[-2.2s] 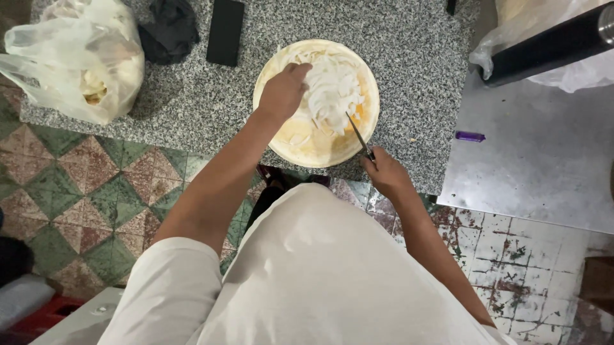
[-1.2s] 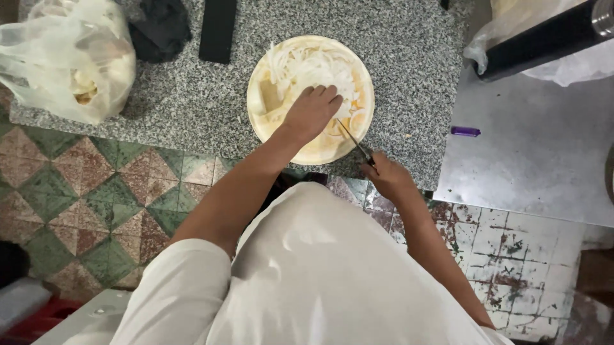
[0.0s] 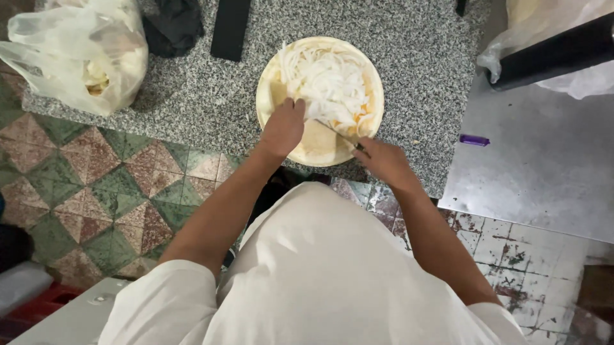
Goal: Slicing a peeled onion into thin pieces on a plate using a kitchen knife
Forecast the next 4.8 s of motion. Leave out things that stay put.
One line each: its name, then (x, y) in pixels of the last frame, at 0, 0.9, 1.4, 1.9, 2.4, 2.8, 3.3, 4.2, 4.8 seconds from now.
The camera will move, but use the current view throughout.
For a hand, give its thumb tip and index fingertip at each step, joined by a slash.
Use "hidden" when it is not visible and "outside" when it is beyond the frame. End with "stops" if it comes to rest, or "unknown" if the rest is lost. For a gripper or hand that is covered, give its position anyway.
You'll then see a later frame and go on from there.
black-handled kitchen knife: (345, 138) (364, 156) (359, 154) (354, 157) (356, 151) (351, 161) (328, 141) (327, 143) (333, 153)
left hand: (304, 119)/(299, 109) (347, 127)/(344, 124) (322, 141)/(317, 142) (319, 135)/(319, 128) (323, 137)/(318, 130) (320, 142)/(315, 138) (319, 142)/(318, 138) stops
right hand: (351, 152)/(359, 151) (369, 173)/(377, 169) (369, 177)/(377, 178) (361, 179)/(365, 167) (361, 175)/(367, 162) (358, 182)/(359, 166) (339, 166)/(335, 141) (336, 170)/(335, 144) (343, 182)/(341, 157)

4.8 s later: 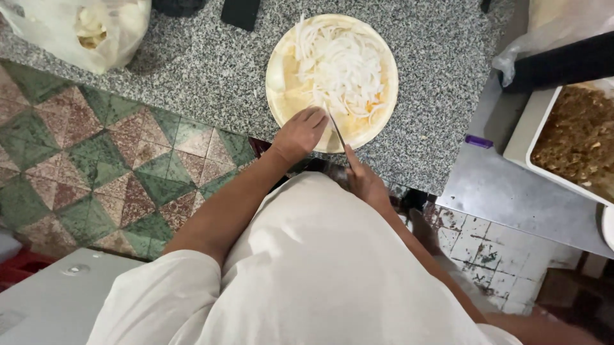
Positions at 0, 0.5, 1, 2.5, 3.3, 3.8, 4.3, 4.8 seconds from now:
black-handled kitchen knife: (341, 139) (332, 120) (335, 134) (362, 110) (376, 119) (395, 132) (352, 142) (333, 110)
peeled onion half: (276, 75) (276, 75) (276, 75) (276, 75) (276, 75) (276, 75) (281, 74) (286, 97)
left hand: (326, 126)/(329, 118) (326, 129)/(329, 120) (324, 129)/(328, 121) (322, 105)/(328, 93) (351, 110)/(357, 102) (355, 127)/(369, 121) (281, 79)/(289, 61) (290, 113)/(301, 88)
right hand: (348, 169)/(348, 144) (339, 152)/(339, 124) (341, 164)/(341, 138) (372, 139)/(370, 112) (387, 150)/(384, 130) (397, 156)/(404, 137) (355, 161)/(359, 146) (341, 131)/(344, 116)

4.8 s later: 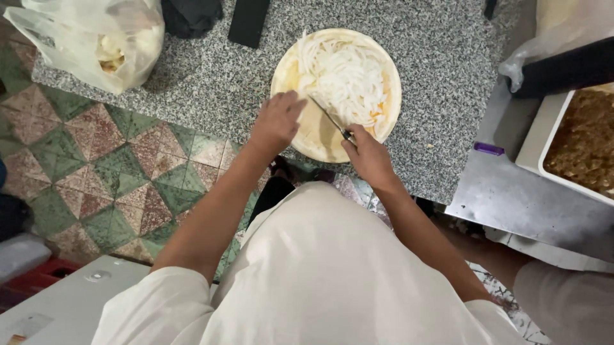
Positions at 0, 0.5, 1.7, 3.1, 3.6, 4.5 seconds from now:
black-handled kitchen knife: (336, 123) (352, 151) (354, 166) (337, 135) (336, 138) (334, 141)
peeled onion half: (291, 111) (293, 119) (293, 119) (313, 124) stops
left hand: (295, 126)/(305, 102) (306, 84)/(293, 34) (293, 72)/(305, 63) (312, 136)/(308, 117) stops
right hand: (344, 143)/(347, 128) (360, 176)/(363, 160) (362, 189)/(366, 178) (340, 155)/(344, 136) (338, 159)/(344, 153) (338, 165)/(345, 160)

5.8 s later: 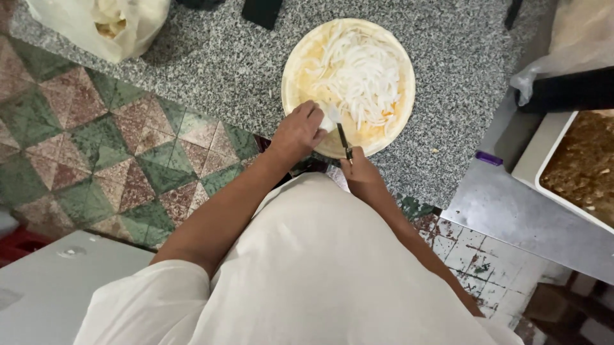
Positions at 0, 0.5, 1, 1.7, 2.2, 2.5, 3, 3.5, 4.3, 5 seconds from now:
black-handled kitchen knife: (343, 140) (339, 135) (337, 132) (337, 133) (335, 130) (332, 125) (335, 131) (336, 133) (332, 132) (330, 126)
right hand: (339, 159)/(348, 158) (336, 158)/(345, 157) (336, 157)/(346, 156) (337, 161)/(346, 159) (335, 158)/(343, 158) (334, 150)/(340, 148) (335, 157)/(343, 158) (334, 160)/(343, 160) (332, 159)/(342, 159) (329, 150)/(336, 148)

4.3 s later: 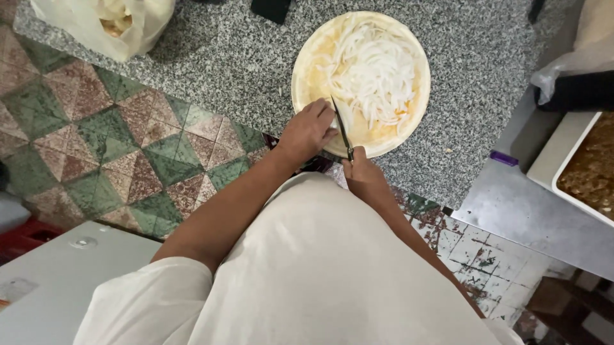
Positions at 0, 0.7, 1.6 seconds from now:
right hand: (344, 161)/(353, 161) (340, 151)/(347, 148) (344, 157)/(352, 155)

